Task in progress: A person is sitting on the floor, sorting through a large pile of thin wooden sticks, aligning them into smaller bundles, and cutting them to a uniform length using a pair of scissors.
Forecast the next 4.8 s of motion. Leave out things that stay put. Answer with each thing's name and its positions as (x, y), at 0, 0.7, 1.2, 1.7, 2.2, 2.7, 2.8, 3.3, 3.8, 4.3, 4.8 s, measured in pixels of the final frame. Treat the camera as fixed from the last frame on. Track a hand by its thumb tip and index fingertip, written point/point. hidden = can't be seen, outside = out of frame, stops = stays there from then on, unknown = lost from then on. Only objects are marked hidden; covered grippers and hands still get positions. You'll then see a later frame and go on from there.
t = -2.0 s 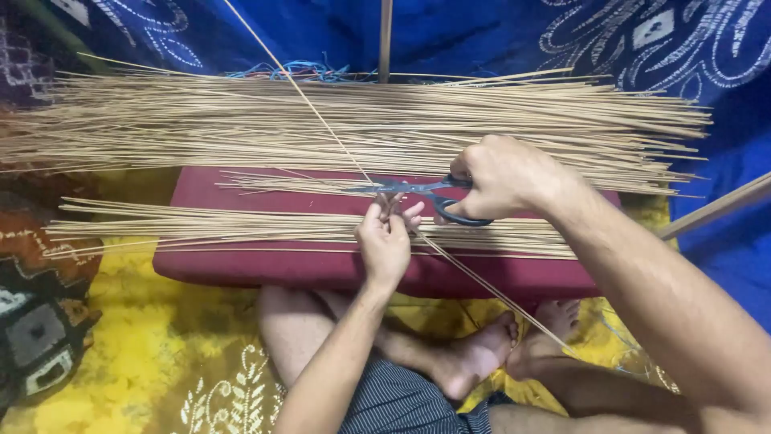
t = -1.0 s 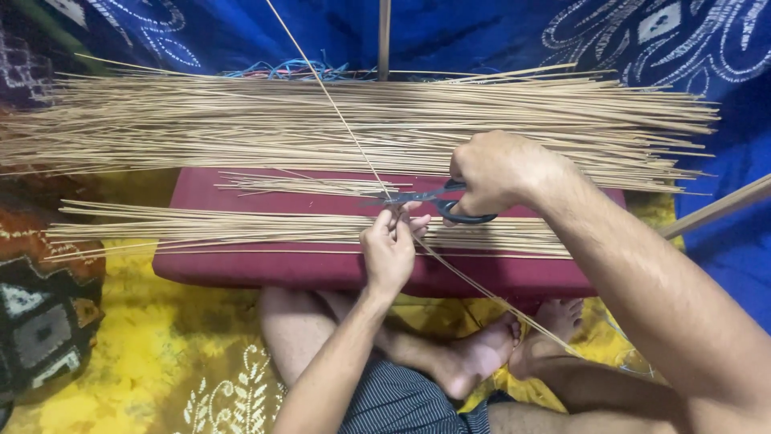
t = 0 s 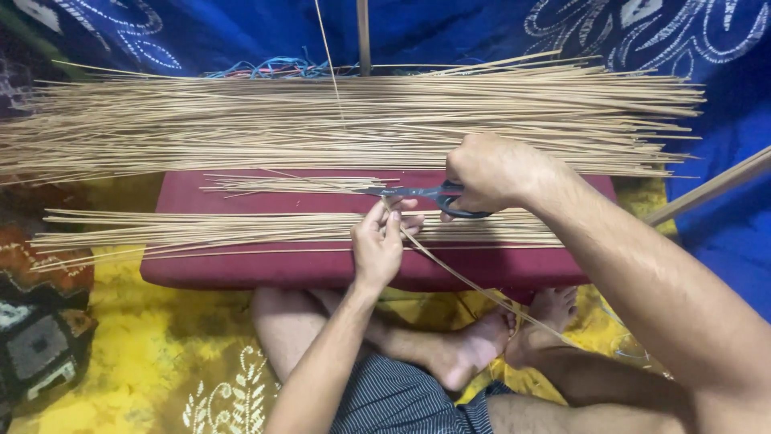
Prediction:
black-handled scissors: (430, 193) (468, 167) (473, 162) stops
pair of thin wooden sticks: (479, 289) (489, 295) (501, 222) (572, 216) (501, 190) (439, 207) (408, 202) (379, 212) (349, 211) (345, 210) (341, 212)
left hand: (393, 214)/(402, 194) (384, 211)/(389, 193) (296, 161)/(291, 147) (319, 163)/(238, 155) (386, 201)/(385, 199) (429, 212)/(426, 209) (409, 206)/(404, 206) (452, 210)/(451, 207) (425, 202)/(418, 205) (418, 204)/(417, 202) (413, 212)/(408, 211)
right hand: (452, 211)/(467, 191) (505, 183)/(508, 180) (456, 210)/(457, 229) (459, 205)/(448, 208) (498, 199)/(490, 199) (486, 213)/(480, 214) (521, 205)/(510, 206) (524, 212)/(520, 211) (587, 209)/(586, 203) (573, 211)/(569, 202) (572, 216)/(569, 202)

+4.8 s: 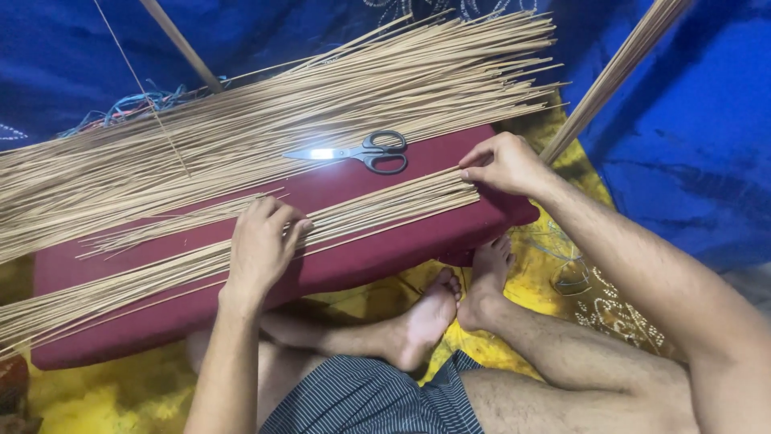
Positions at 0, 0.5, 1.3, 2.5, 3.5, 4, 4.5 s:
pair of thin wooden sticks: (234, 246) (236, 245) (211, 260) hidden hidden hidden hidden
short thin wooden stick piece: (141, 87) (141, 87) (150, 102) (122, 173) (190, 224) stops
left hand: (305, 224)/(301, 225) (305, 222)/(305, 218) (196, 200)/(195, 191) (218, 202)/(221, 200) (196, 227)/(197, 221) (204, 234)/(203, 221) (207, 229)/(205, 218)
right hand: (469, 180)/(464, 167) (483, 182)/(476, 168) (353, 172)/(355, 166) (255, 195)/(257, 195) (277, 211)/(281, 208) (266, 221)/(268, 201) (270, 207)/(272, 193)

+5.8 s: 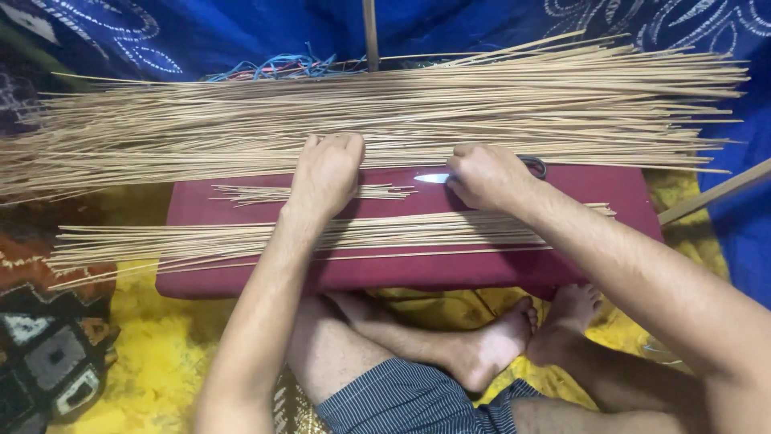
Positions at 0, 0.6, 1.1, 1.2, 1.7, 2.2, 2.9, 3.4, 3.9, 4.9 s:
long thin wooden stick: (385, 164) (355, 170) (357, 194) (356, 192) (346, 194) (344, 202) (345, 200) (352, 198) (354, 220) (370, 235)
thin wooden measuring stick: hidden hidden hidden hidden hidden hidden (369, 212) (368, 199) (369, 214) (382, 227)
left hand: (349, 161)/(354, 156) (322, 177)/(329, 172) (409, 195)/(413, 189) (392, 194)/(395, 190) (457, 196)/(465, 193) (465, 194)/(472, 196) (464, 207)/(464, 200) (458, 193)/(456, 191) (445, 201)/(442, 204) (469, 224)/(470, 225)
right hand: (457, 185)/(460, 173) (498, 168)/(499, 165) (511, 192)/(510, 184) (545, 189)/(547, 181) (540, 197)/(544, 190) (596, 197)/(595, 193) (593, 203)/(596, 202) (614, 178)/(605, 170) (605, 167)/(618, 143) (525, 213)/(518, 189)

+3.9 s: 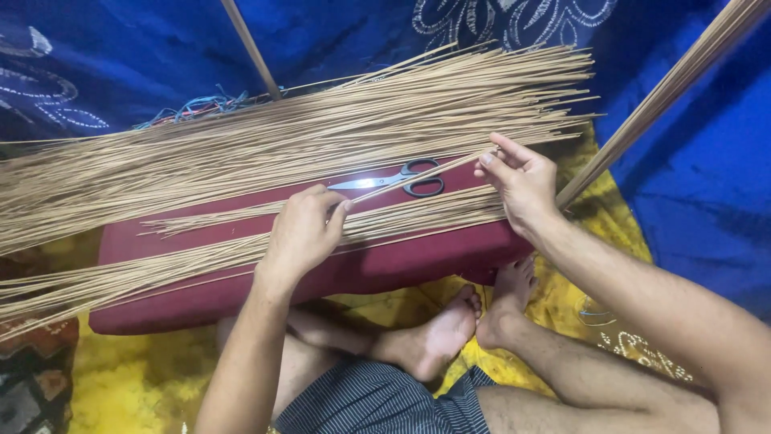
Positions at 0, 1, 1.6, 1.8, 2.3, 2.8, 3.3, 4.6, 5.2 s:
long thin wooden stick: (265, 235) (279, 246) (240, 234) (251, 232) (272, 233) (269, 236) (276, 235) (275, 239) (269, 233)
thin wooden measuring stick: (283, 229) (298, 239) (264, 225) (273, 225) (294, 225) stops
left hand: (344, 205)/(347, 210) (372, 223)/(377, 225) (326, 199)/(323, 201) (336, 199)/(330, 198) (337, 203)/(334, 196) (336, 205)/(333, 198) (339, 206)/(335, 197) (333, 213)/(330, 199) (330, 208)/(331, 196)
right hand: (484, 157)/(494, 135) (414, 205)/(406, 186) (388, 189)/(382, 182) (386, 192)/(377, 182) (389, 190)/(375, 184) (389, 191)/(375, 185) (389, 191)/(378, 185) (378, 192)/(367, 187) (382, 196)/(367, 192)

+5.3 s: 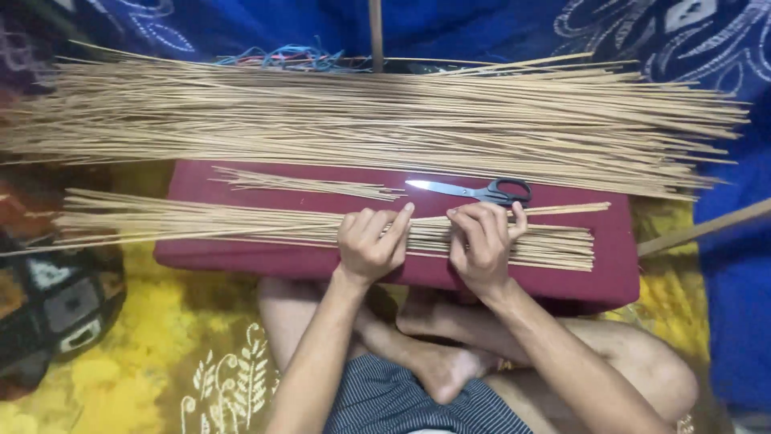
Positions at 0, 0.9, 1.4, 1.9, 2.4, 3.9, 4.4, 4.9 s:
long thin wooden stick: (337, 224) (330, 222) (389, 231) (396, 241) (437, 248) (479, 279) (465, 278) (466, 287)
thin wooden measuring stick: (361, 222) (362, 218) (422, 231) (448, 247) (495, 265) (547, 333) (526, 322) (518, 323)
left hand: (407, 219)/(411, 207) (369, 215)/(377, 208) (428, 227)/(435, 225) (425, 241)/(423, 239) (393, 238)/(395, 239) (389, 208)/(384, 177) (380, 211)/(381, 195) (379, 218)/(380, 203)
right hand: (459, 216)/(448, 212) (481, 209)/(471, 205) (469, 233)/(462, 227) (456, 257)/(450, 250) (477, 269)/(474, 264) (469, 264)/(450, 264) (480, 242)/(473, 229) (500, 208)/(504, 194)

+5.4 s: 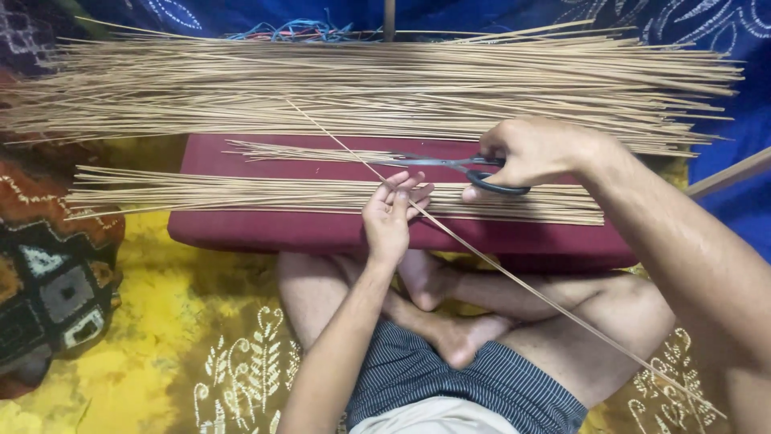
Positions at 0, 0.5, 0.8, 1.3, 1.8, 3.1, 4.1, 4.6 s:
black-handled scissors: (455, 164) (422, 167) (418, 168) (420, 168) (451, 135) (463, 139) stops
long thin wooden stick: (488, 259) (485, 263) (485, 267) (488, 272) (509, 294) (535, 210) (394, 190) (357, 189)
thin wooden measuring stick: (536, 294) (530, 297) (530, 299) (530, 306) (527, 309) (542, 214) (394, 192) (357, 191)
left hand: (402, 190)/(405, 173) (404, 192)/(409, 175) (406, 192)/(411, 176) (407, 194)/(414, 178) (407, 193)/(413, 177) (437, 197)/(440, 166) (415, 191)/(425, 187) (405, 189)/(414, 189)
right hand: (471, 200)/(496, 176) (449, 180)/(470, 160) (446, 183)/(460, 158) (455, 177)/(459, 160) (478, 158)/(489, 139) (473, 203)/(463, 207) (538, 201)/(540, 202) (596, 199)/(590, 194)

